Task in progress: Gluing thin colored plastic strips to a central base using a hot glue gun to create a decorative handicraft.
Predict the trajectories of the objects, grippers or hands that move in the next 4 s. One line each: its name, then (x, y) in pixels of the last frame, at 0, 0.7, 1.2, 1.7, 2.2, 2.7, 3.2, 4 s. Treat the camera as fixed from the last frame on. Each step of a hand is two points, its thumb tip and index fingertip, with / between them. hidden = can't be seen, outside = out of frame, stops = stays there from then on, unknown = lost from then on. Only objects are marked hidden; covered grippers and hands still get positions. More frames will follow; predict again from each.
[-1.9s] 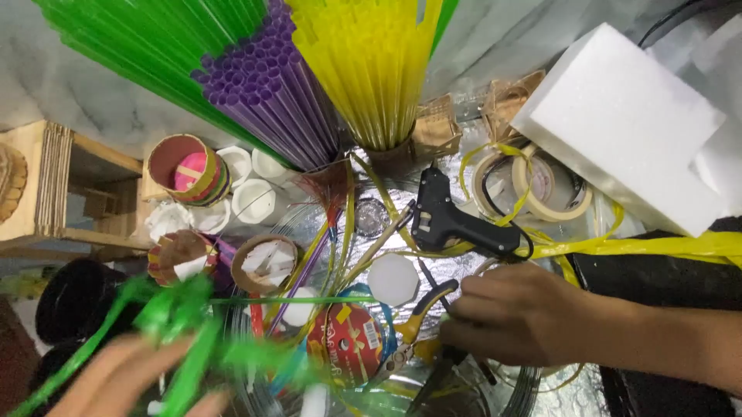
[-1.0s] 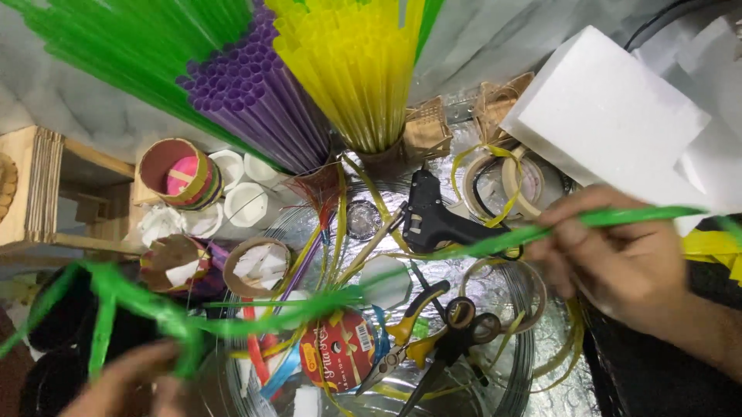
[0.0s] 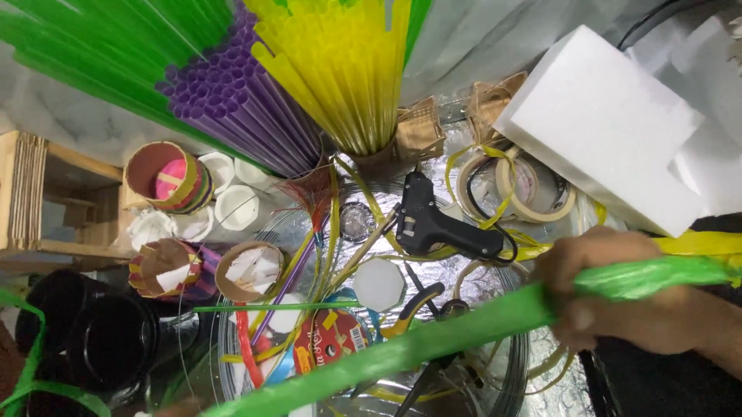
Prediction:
green plastic ribbon: (429, 342) (430, 337) (446, 298) (420, 306) (421, 288) (417, 301) stops
left hand: outside/(200, 351) (375, 369)/(374, 368) (401, 332)/(399, 319) (395, 312)/(393, 305) (402, 297)/(408, 295) (397, 299)/(399, 289) (383, 303)/(391, 289) (394, 305)/(397, 296)
right hand: (559, 316)/(574, 314) (440, 346)/(422, 339) (418, 316)/(428, 312) (430, 298)/(427, 284) (426, 305)/(421, 278) (436, 284)/(420, 274) (436, 286)/(426, 275) (429, 295)/(420, 280)

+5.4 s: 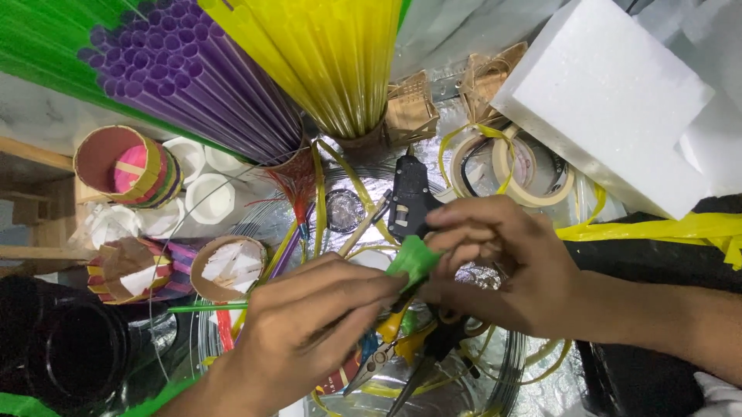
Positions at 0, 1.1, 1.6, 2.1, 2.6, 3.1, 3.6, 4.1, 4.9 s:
green plastic ribbon: (412, 264) (407, 316) (427, 288) (418, 288) (411, 278) (379, 247) (357, 227) (356, 223) (203, 257)
left hand: (389, 302)/(401, 279) (397, 304)/(398, 309) (400, 285)/(406, 288) (389, 293)/(409, 277) (387, 293)/(408, 277) (382, 285)/(390, 257) (357, 257)/(370, 214) (352, 255)/(365, 210) (236, 285)/(203, 240)
right hand: (427, 305)/(432, 224) (417, 315)/(428, 313) (426, 303)/(428, 296) (438, 277)/(437, 295) (440, 272)/(431, 274) (452, 322)/(462, 323) (456, 349)/(430, 344) (466, 343)/(422, 333) (516, 378)/(445, 354)

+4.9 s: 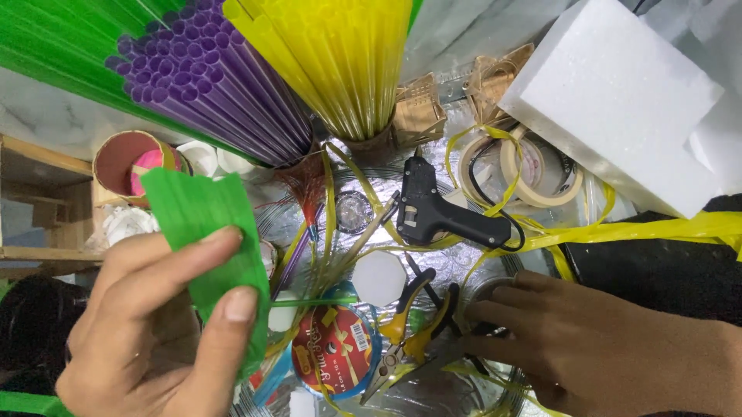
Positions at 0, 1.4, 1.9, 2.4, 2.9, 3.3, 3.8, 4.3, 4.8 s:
green plastic ribbon: (218, 255) (228, 270) (203, 271) (210, 255) (318, 269) (338, 279) (355, 315) (344, 329) (349, 331)
black scissors: (446, 351) (471, 322) stops
multicolored plastic strip tassel on wire stem: (308, 203) (308, 203) (301, 195) (298, 227) (440, 247) (387, 233) (402, 233) stops
left hand: (249, 282)/(218, 239) (247, 295)/(244, 281) (232, 301)/(232, 286) (230, 284)/(237, 270) (359, 302)/(351, 254) (370, 263)/(382, 256) (383, 272)/(400, 281) (384, 274)/(399, 290) (389, 275)/(401, 294)
right hand: (525, 377)/(453, 353) (420, 251)/(433, 177) (319, 254)/(302, 239) (296, 296)/(312, 292) (441, 280)/(413, 256) (412, 287)/(406, 272) (438, 268)/(422, 252) (416, 243)/(415, 230) (422, 255)/(416, 248)

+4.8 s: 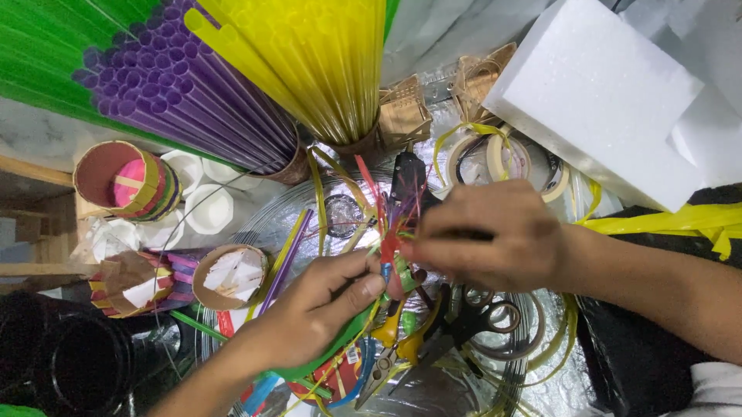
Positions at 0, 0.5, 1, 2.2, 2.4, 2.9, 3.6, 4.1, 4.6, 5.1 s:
green plastic ribbon: (342, 338) (342, 344) (335, 344) (334, 342) (335, 343) (336, 317) (357, 320) (329, 312) (319, 314) (322, 311)
multicolored plastic strip tassel on wire stem: (392, 235) (393, 251) (390, 248) (398, 234) (400, 233) (393, 228) (412, 258) (376, 231) (364, 232) (363, 233)
left hand: (380, 280)/(394, 299) (382, 294)/(394, 310) (379, 295)/(393, 313) (382, 283)/(399, 293) (384, 282)/(401, 285) (382, 279)/(387, 284) (408, 297)/(394, 289) (380, 281)/(361, 288) (371, 277)/(343, 281) (369, 279)/(356, 270)
right hand: (413, 259)/(406, 252) (412, 261)/(411, 211) (417, 264)/(407, 223) (465, 247)/(466, 171) (447, 225)/(446, 220) (467, 178)/(471, 152) (389, 275)/(391, 237) (425, 227)/(425, 166) (401, 249)/(434, 199) (402, 251)/(435, 201)

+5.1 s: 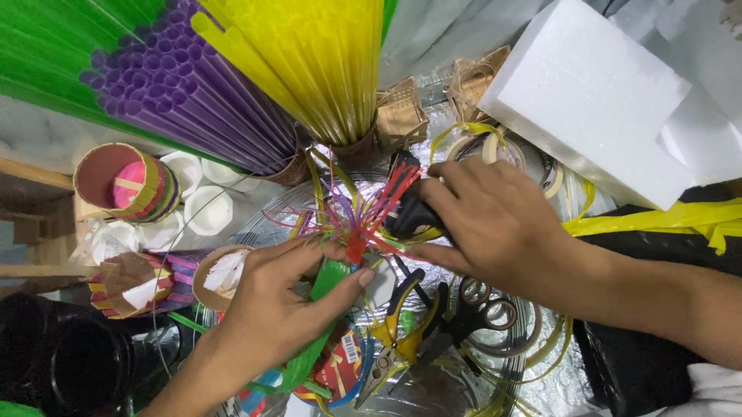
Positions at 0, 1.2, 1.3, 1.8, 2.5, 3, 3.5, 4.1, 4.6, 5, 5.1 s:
green plastic ribbon: (322, 307) (298, 315) (296, 318) (312, 373) (303, 364) (302, 365) (301, 365) (302, 364) (300, 368) (309, 344) (310, 342)
multicolored plastic strip tassel on wire stem: (363, 228) (411, 190) (461, 144) (476, 136) (453, 129) (490, 236) (488, 231) (463, 277) (472, 219) (475, 232) (463, 231)
white octagonal foam base: (378, 281) (378, 281) (378, 281) (371, 282) (370, 266) (370, 262) stops
left hand: (368, 275)/(355, 267) (322, 243)/(337, 243) (328, 243)/(336, 237) (371, 314)/(352, 261) (376, 288)/(350, 244) (379, 288)/(348, 247) (378, 286)/(350, 242) (380, 286)/(344, 254) (380, 288)/(344, 253) (367, 272)/(360, 242) (367, 269)/(361, 242)
right hand: (401, 249)/(433, 199) (400, 306)/(413, 308) (410, 285)/(417, 291) (368, 266)/(373, 269) (358, 257)/(356, 249) (361, 249)/(367, 250) (370, 262)/(372, 270) (370, 261)/(369, 262) (443, 218)/(395, 223) (436, 263)/(392, 244) (410, 289)/(379, 272)

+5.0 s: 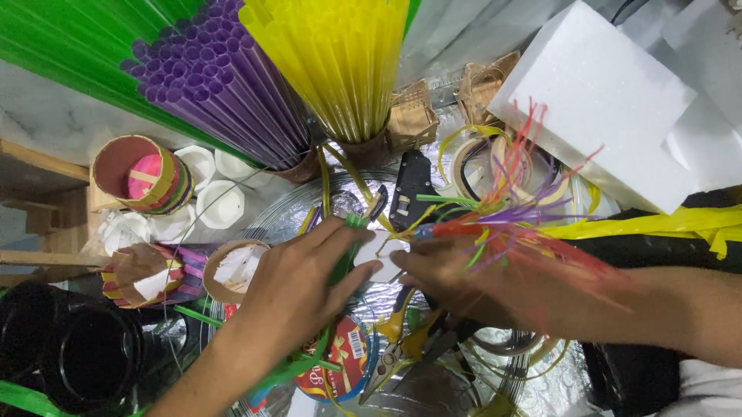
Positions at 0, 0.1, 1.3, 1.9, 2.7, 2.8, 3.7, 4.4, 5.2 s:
green plastic ribbon: (319, 336) (320, 334) (331, 372) (414, 327) (418, 326) (416, 326) (412, 304) (394, 296) (392, 305)
multicolored plastic strip tassel on wire stem: (487, 226) (477, 224) (408, 172) stops
left hand: (377, 267)/(370, 238) (376, 264)/(371, 238) (347, 334)/(343, 335) (434, 288)/(422, 290) (435, 306)/(430, 313) (430, 304)/(429, 304) (419, 298)/(410, 262) (404, 287)/(409, 266) (407, 292)/(413, 268)
right hand: (445, 259)/(402, 240) (420, 284)/(389, 267) (433, 346)/(399, 306) (445, 277)/(452, 274) (443, 297)/(453, 283) (442, 296)/(450, 282) (443, 275)/(450, 272) (502, 332)/(475, 325) (555, 362)/(470, 345)

